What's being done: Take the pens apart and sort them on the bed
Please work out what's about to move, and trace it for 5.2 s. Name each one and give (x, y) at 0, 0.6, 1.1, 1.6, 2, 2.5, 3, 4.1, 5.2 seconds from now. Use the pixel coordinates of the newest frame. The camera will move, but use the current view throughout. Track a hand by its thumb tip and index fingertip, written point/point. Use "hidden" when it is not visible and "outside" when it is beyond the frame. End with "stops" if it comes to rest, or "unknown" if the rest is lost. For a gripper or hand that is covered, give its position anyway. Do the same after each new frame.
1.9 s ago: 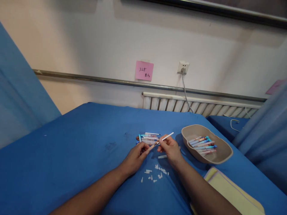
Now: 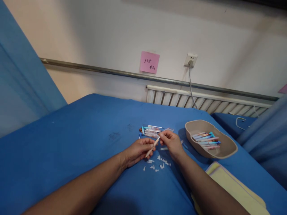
white pen refill: (158, 139) (155, 131) (153, 128) (153, 128) (153, 128) (144, 122) (145, 123) (137, 119) (149, 127)
beige lower pen barrel: (151, 150) (150, 142) (148, 140) (147, 140) (147, 140) (139, 134) (140, 134) (135, 130) (142, 137)
turquoise-ended upper pen barrel: (143, 130) (143, 130) (143, 130) (143, 130) (143, 130) (143, 130) (143, 130) (143, 130) (164, 135)
translucent pen cap: (180, 142) (180, 142) (180, 142) (169, 139) (166, 138) (161, 141) hidden hidden hidden
left hand: (156, 145)/(157, 145) (154, 138)/(156, 138) (151, 136)/(153, 135) (151, 136)/(151, 135) (151, 136)/(151, 134) (142, 130)/(144, 127) (143, 131)/(144, 128) (137, 127)/(138, 124) (147, 133)/(147, 133)
right hand: (159, 133)/(160, 137) (170, 132)/(170, 134) (180, 141)/(178, 139) (172, 143)/(172, 142) (164, 137)/(166, 141) (162, 140)/(163, 141) (155, 138)/(153, 138) (156, 140)/(155, 141) (159, 136)/(161, 132)

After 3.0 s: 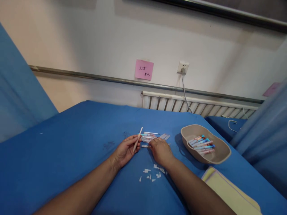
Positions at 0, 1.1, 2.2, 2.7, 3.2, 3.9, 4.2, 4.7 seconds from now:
white pen refill: (141, 131) (133, 127) (145, 135) (156, 145) hidden hidden hidden hidden
beige lower pen barrel: (136, 143) (131, 139) (138, 146) (150, 149) (149, 154) (147, 146) (146, 148) (149, 150)
turquoise-ended upper pen barrel: (139, 137) (139, 137) (160, 143) (166, 139) (159, 152) (162, 148) stops
left hand: (139, 139)/(140, 136) (133, 135)/(134, 132) (143, 142)/(143, 141) (152, 151)/(152, 151) (153, 155)/(152, 154) (149, 148)/(148, 142) (149, 149)/(147, 147) (150, 150)/(147, 150)
right hand: (151, 146)/(150, 146) (153, 148)/(152, 149) (156, 145)/(158, 139) (163, 140)/(164, 138) (155, 154)/(156, 154) (157, 148)/(157, 150) stops

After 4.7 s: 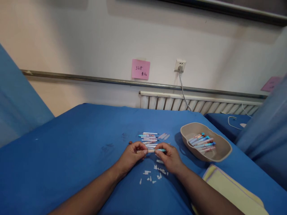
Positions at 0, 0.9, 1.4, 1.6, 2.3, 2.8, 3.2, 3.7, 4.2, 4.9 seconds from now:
beige lower pen barrel: (148, 151) (149, 154) (140, 144) (121, 139) (131, 146) (137, 152) (139, 153) hidden hidden hidden
turquoise-ended upper pen barrel: (161, 150) (157, 151) (144, 140) (125, 133) (136, 142) (140, 144) (143, 146) (150, 147) (150, 149) (151, 152)
small dark blue pen end cap: hidden (137, 145) (137, 145) (137, 145) (144, 147) (150, 149) (155, 150) (156, 145) (156, 147) (157, 149)
left hand: (149, 151)/(146, 151) (151, 157)/(151, 157) (142, 145)/(143, 149) (131, 138)/(130, 138) (136, 148)/(137, 148) (150, 151)/(148, 149) (151, 152)/(152, 150) (149, 151)/(154, 148) (149, 153)/(155, 148) (149, 156)/(154, 152)
right hand: (156, 151)/(155, 152) (153, 154)/(156, 154) (156, 149)/(156, 153) (157, 147)/(157, 152) (157, 157)/(157, 160) (153, 152)/(154, 151) (157, 146)/(158, 148) (158, 146)/(156, 148) (159, 148)/(157, 149) (160, 151)/(157, 153)

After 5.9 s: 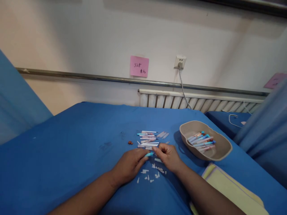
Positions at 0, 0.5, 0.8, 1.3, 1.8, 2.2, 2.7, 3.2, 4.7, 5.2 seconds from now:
beige lower pen barrel: hidden hidden hidden (136, 167) (137, 170) (135, 172) (144, 156) (143, 158) hidden hidden
turquoise-ended upper pen barrel: (149, 155) (146, 150) (147, 153) (146, 149) (150, 151) (150, 150) (150, 150) (150, 150) (200, 123) (201, 128)
small dark blue pen end cap: (155, 147) (155, 145) (154, 147) (150, 147) (155, 144) (155, 144) (155, 144) (156, 143) (205, 121) hidden
left hand: (148, 159)/(154, 153) (148, 153)/(154, 149) (148, 154)/(150, 156) (147, 147)/(150, 151) (151, 151)/(151, 155) (152, 152)/(150, 152) (149, 151)/(146, 157) (149, 150)/(148, 158) (202, 121)/(199, 121) (200, 129)/(199, 131)
right hand: (154, 149)/(161, 157) (159, 145)/(155, 143) (156, 147)/(156, 148) (151, 150)/(149, 148) (158, 142)/(155, 141) (157, 143)/(156, 145) (157, 141)/(157, 144) (158, 141)/(158, 143) unknown

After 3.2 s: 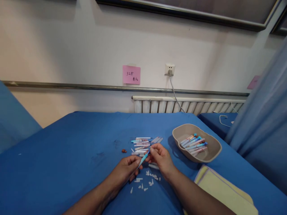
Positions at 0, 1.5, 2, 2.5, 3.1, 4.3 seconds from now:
turquoise-ended upper pen barrel: (144, 158) (193, 126) (194, 132) hidden hidden hidden
small dark blue pen end cap: (149, 150) (198, 124) hidden hidden hidden hidden
left hand: (143, 158)/(142, 166) (194, 125)/(191, 125) (193, 132)/(193, 135) (163, 130)/(162, 130) (123, 149)/(125, 149) (132, 159)/(133, 161)

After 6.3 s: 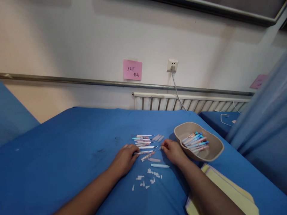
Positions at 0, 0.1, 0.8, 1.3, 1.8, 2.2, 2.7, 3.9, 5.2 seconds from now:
pale blue lower pen barrel: (160, 165) (160, 165) (160, 165) (160, 165) (160, 165) (160, 165) (160, 165) (160, 165) (150, 152)
white pen refill: (146, 152) (146, 152) (148, 151) (160, 140) (167, 142) (165, 143) (162, 144) (165, 144) (170, 139)
pink patterned upper pen barrel: (148, 156) (148, 156) (152, 159) (154, 160) (156, 156) (153, 157) stops
left hand: (138, 154)/(140, 154) (138, 155)/(140, 155) (148, 167)/(154, 167) (152, 165)/(155, 162) (153, 161)/(153, 164) (147, 153)/(146, 154) (151, 156)/(148, 154) (151, 153)/(147, 145) (149, 156)/(150, 157)
right hand: (163, 147)/(162, 148) (161, 147)/(159, 147) (157, 156)/(154, 155) (159, 148)/(157, 147) (156, 146)/(158, 146) (157, 143)/(155, 147) (157, 145)/(157, 147) (157, 144)/(158, 146) (163, 139)/(164, 141)

